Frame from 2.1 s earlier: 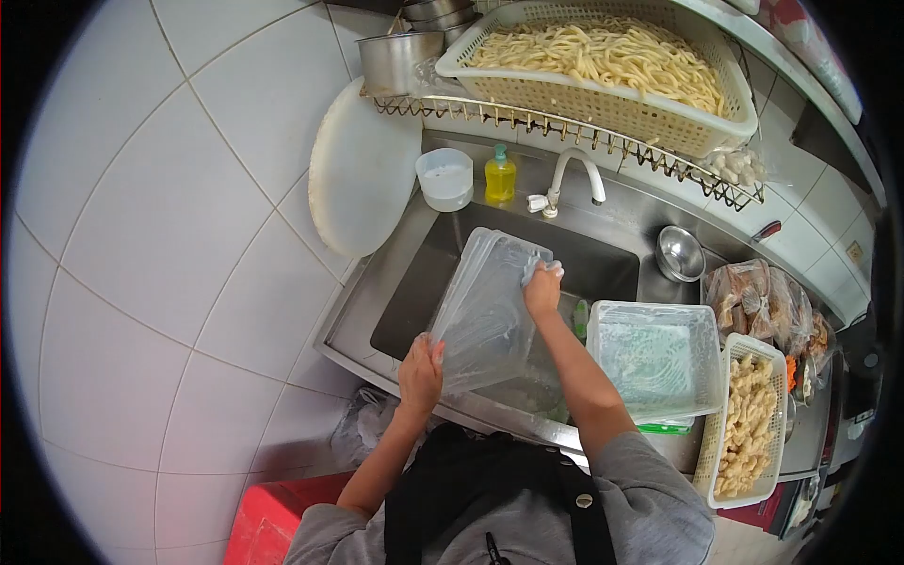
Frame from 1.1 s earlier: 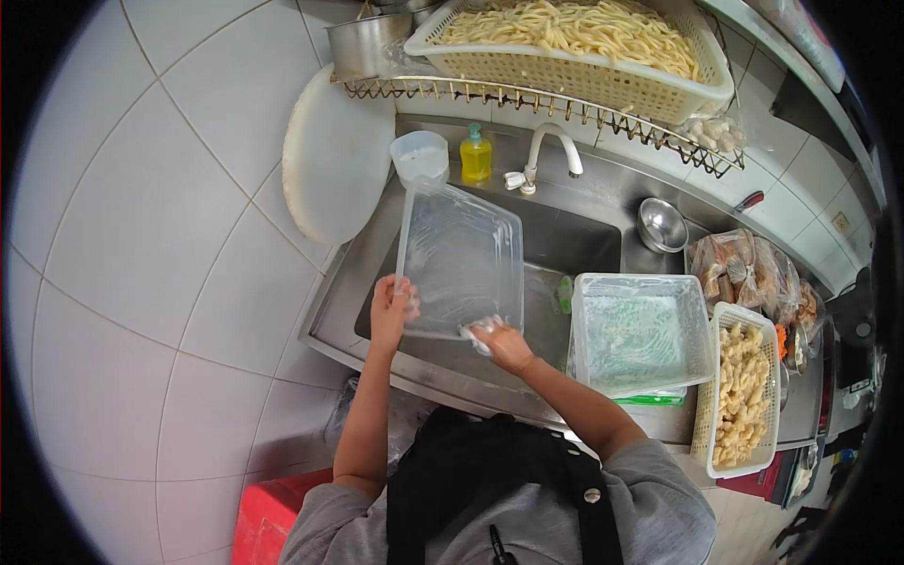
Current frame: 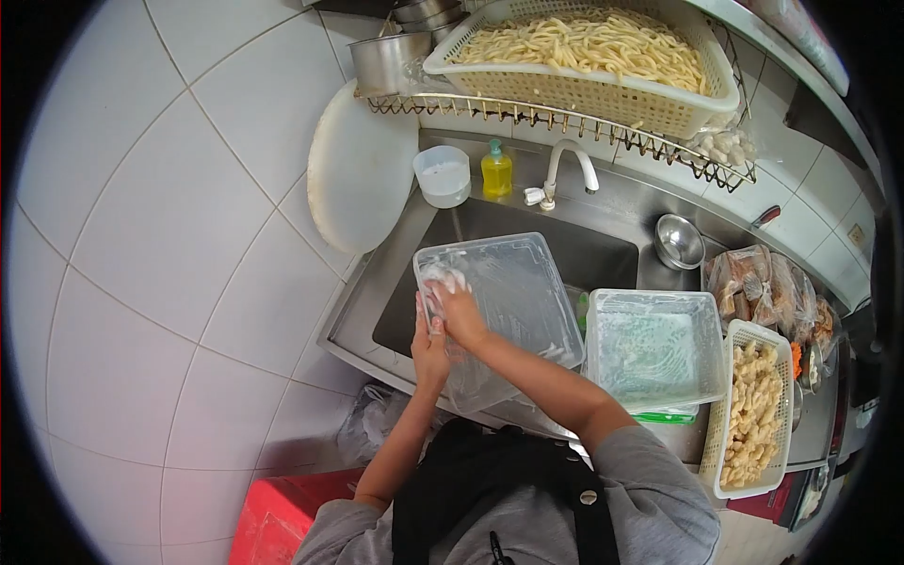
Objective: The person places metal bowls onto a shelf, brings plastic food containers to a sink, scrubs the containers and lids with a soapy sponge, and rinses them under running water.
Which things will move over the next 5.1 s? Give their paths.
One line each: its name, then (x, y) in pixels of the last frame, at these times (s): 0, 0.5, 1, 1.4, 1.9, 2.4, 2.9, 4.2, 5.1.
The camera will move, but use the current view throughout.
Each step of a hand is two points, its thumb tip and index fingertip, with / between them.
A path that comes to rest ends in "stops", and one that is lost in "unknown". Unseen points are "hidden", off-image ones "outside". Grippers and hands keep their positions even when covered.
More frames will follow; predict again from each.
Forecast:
clear plastic container lid: (499, 316) (478, 327) (469, 320) (458, 300) (448, 273) (487, 317) (482, 298) (499, 280) (468, 293)
soapy white sponge cloth: (444, 281) (486, 265) (515, 242) (510, 296) (474, 334) (459, 343) (487, 276) (456, 270) (552, 216)
left hand: (439, 313)/(418, 293) (425, 322)/(406, 298) (408, 320)/(392, 294) (412, 301)/(399, 277) (408, 273)/(390, 255) (415, 292)/(399, 277) (419, 260)/(432, 292) (483, 294)/(460, 274) (400, 307)/(378, 287)
right hand: (434, 293)/(426, 277) (480, 265)/(481, 254) (513, 254)/(504, 244) (512, 307)/(503, 296) (467, 336)/(462, 327) (452, 359)/(449, 341) (471, 277)/(465, 264) (440, 268)/(444, 252) (531, 189)/(532, 204)

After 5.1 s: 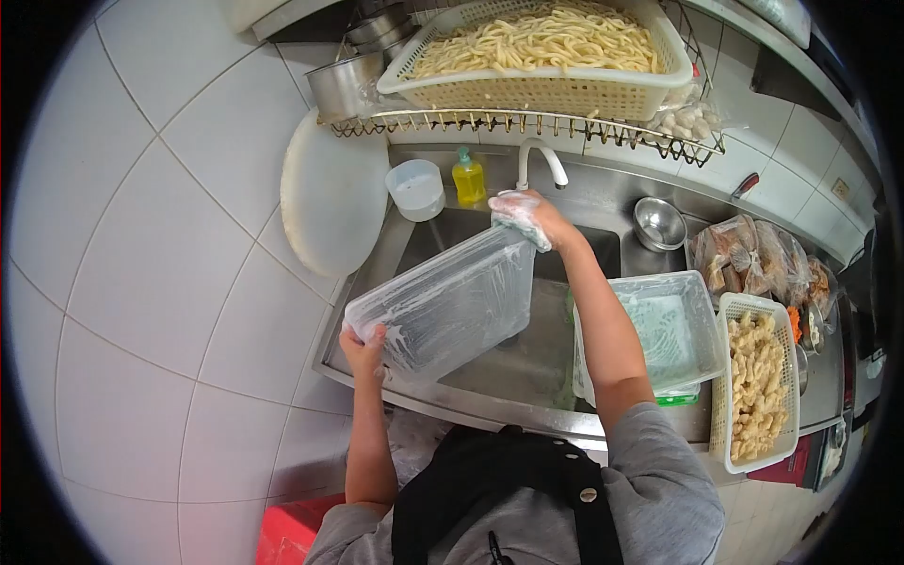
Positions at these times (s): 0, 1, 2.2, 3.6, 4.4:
clear plastic container lid: (445, 304) (432, 296) (426, 289) (441, 313) (448, 288)
soapy white sponge cloth: (518, 218) (514, 218) (499, 285) (485, 239) (498, 223)
left hand: (381, 325)/(359, 307) (369, 303)/(355, 295) (357, 300)/(374, 279) (352, 319)/(365, 321) (415, 301)/(392, 300)
right hand: (493, 194)/(498, 208) (492, 187)/(481, 200) (482, 291)/(480, 263) (460, 243)/(461, 236) (473, 216)/(470, 211)

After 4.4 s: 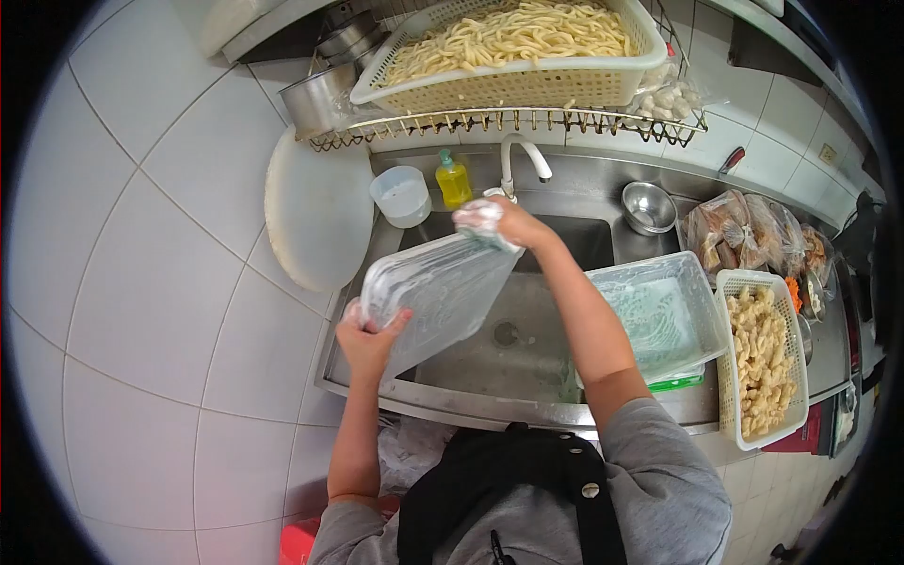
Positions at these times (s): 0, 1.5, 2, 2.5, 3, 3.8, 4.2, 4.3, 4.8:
clear plastic container lid: (439, 294) (458, 286) (482, 304) (470, 326) (455, 323) (421, 275) (434, 286) (428, 282) (430, 267)
soapy white sponge cloth: (483, 223) (445, 331) (439, 297) (479, 271) (486, 261) (429, 352) (440, 375) (451, 365) (457, 343)
left hand: (407, 310)/(384, 311) (404, 319)/(398, 310) (423, 332)/(422, 320) (416, 342)/(414, 328) (402, 338)/(401, 321) (375, 316)/(368, 300) (375, 315)/(374, 301) (374, 317)/(375, 304) (399, 331)/(401, 310)
right hand: (457, 219)/(455, 214) (437, 341)/(427, 327) (441, 294)/(439, 280) (461, 276)/(459, 259) (481, 264)/(481, 251) (435, 350)/(432, 337) (445, 394)/(432, 380) (455, 380)/(443, 368) (459, 352)/(448, 337)

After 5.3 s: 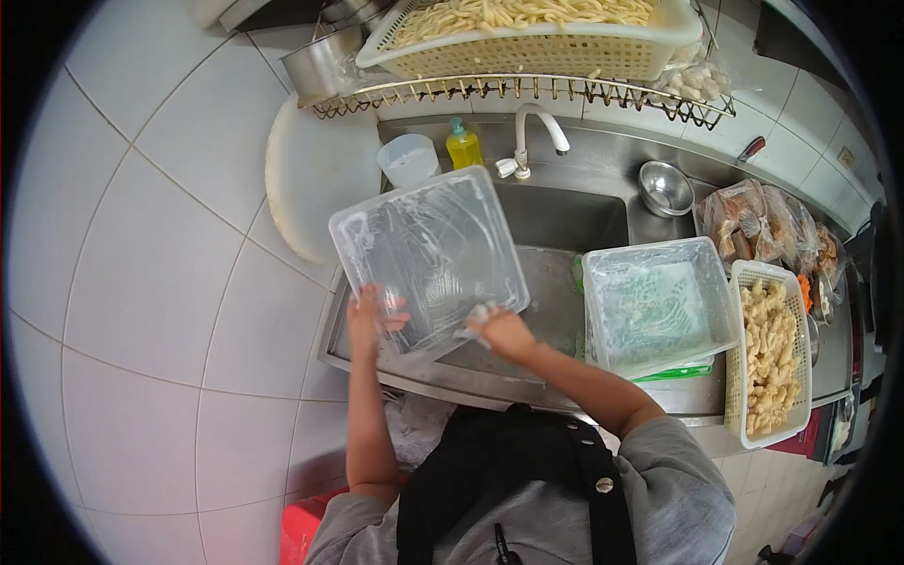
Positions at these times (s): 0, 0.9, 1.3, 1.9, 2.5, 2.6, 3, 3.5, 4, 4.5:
clear plastic container lid: (429, 258) (438, 274) (447, 262) (467, 275) (449, 253) (444, 256) (453, 245) (431, 271) (445, 248) (471, 299)
soapy white sponge cloth: (482, 321) (482, 324) (453, 339) (477, 339) (470, 335) (490, 313) (456, 317) (498, 311) (459, 328) (509, 284)
left hand: (365, 281)/(377, 283) (350, 274)/(379, 267) (382, 292)/(397, 290) (401, 315)/(396, 307) (398, 299)/(395, 293) (382, 289)/(381, 286) (421, 302)/(429, 293) (358, 272)/(368, 275) (409, 293)/(416, 291) (401, 284)/(412, 299)
right hand: (482, 334)/(470, 322) (488, 335)/(471, 323) (452, 354)/(439, 335) (483, 351)/(467, 338) (469, 349)/(462, 335) (493, 328)/(484, 317) (457, 331)/(446, 314) (503, 320)/(492, 314) (464, 342)/(455, 328) (504, 298)/(498, 280)

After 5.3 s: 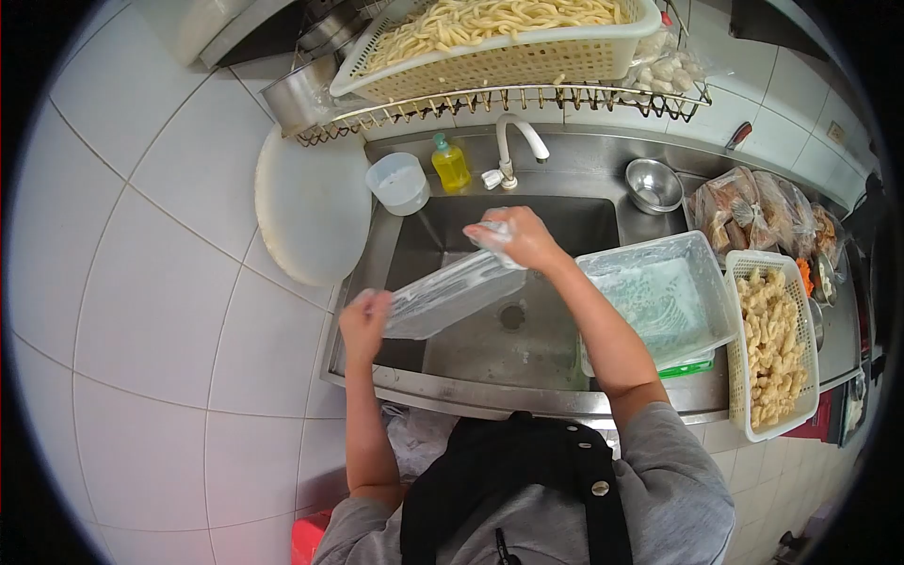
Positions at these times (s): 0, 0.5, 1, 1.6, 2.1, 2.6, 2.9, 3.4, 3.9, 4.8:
clear plastic container lid: (448, 294) (449, 288) (432, 291) (437, 282) (439, 282) (472, 277) (500, 260) (504, 244) (518, 252) (498, 251)
soapy white sponge cloth: (496, 239) (477, 224) (520, 285) (386, 169) (386, 169) (386, 169) (386, 169) hidden hidden hidden
left hand: (390, 291)/(376, 311) (421, 287)/(401, 284) (361, 278)/(363, 279) (393, 285)/(395, 290) (412, 282)/(409, 288) (433, 271)/(434, 276) (464, 238)/(463, 243) (449, 223)/(459, 225) (452, 239)/(468, 246) (452, 279)/(464, 294)
right hand: (470, 230)/(488, 234) (454, 217)/(464, 216) (512, 268)/(501, 273) (415, 151)/(419, 153) (485, 185)/(481, 182) (519, 218)/(511, 212) (531, 195)/(524, 198) (530, 180)/(526, 178) (555, 198)/(551, 209) (538, 205)/(533, 207)

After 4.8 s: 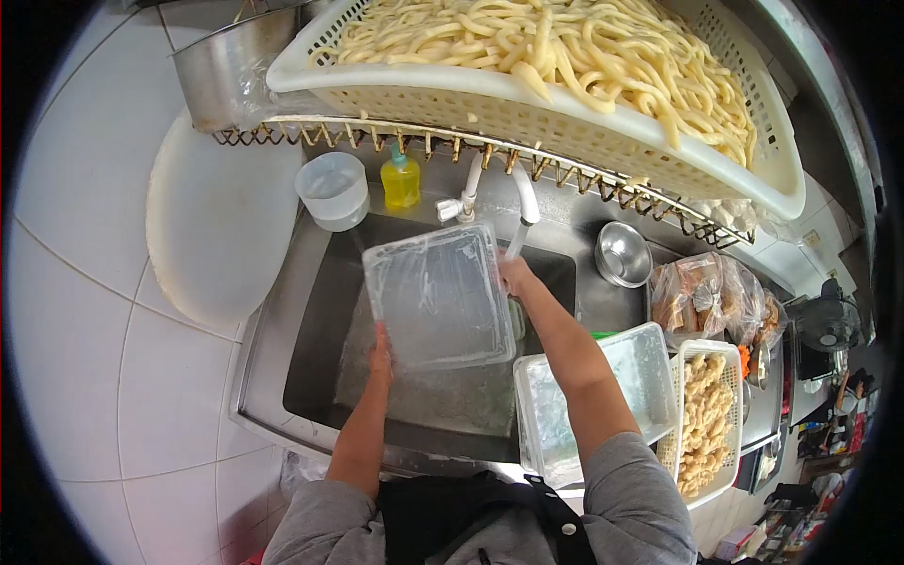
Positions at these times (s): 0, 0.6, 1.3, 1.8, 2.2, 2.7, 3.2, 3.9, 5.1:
clear plastic container lid: (439, 297) (443, 307) (498, 290) (509, 275) (502, 272) (519, 275) (505, 268) (504, 272) (458, 321)
left hand: (381, 320)/(393, 336) (403, 314)/(385, 326) (507, 258)/(490, 250) (522, 245)/(511, 237) (531, 231)/(518, 230) (540, 240)/(520, 233) (534, 234)/(523, 227) (530, 234)/(515, 235) (409, 340)/(412, 329)
right hand: (495, 251)/(488, 252) (501, 205)/(504, 213) (494, 235)/(487, 233) (519, 266)/(519, 241) (532, 264)/(533, 238) (533, 265)/(532, 233) (523, 254)/(528, 223) (542, 266)/(548, 236) (487, 337)/(479, 332)

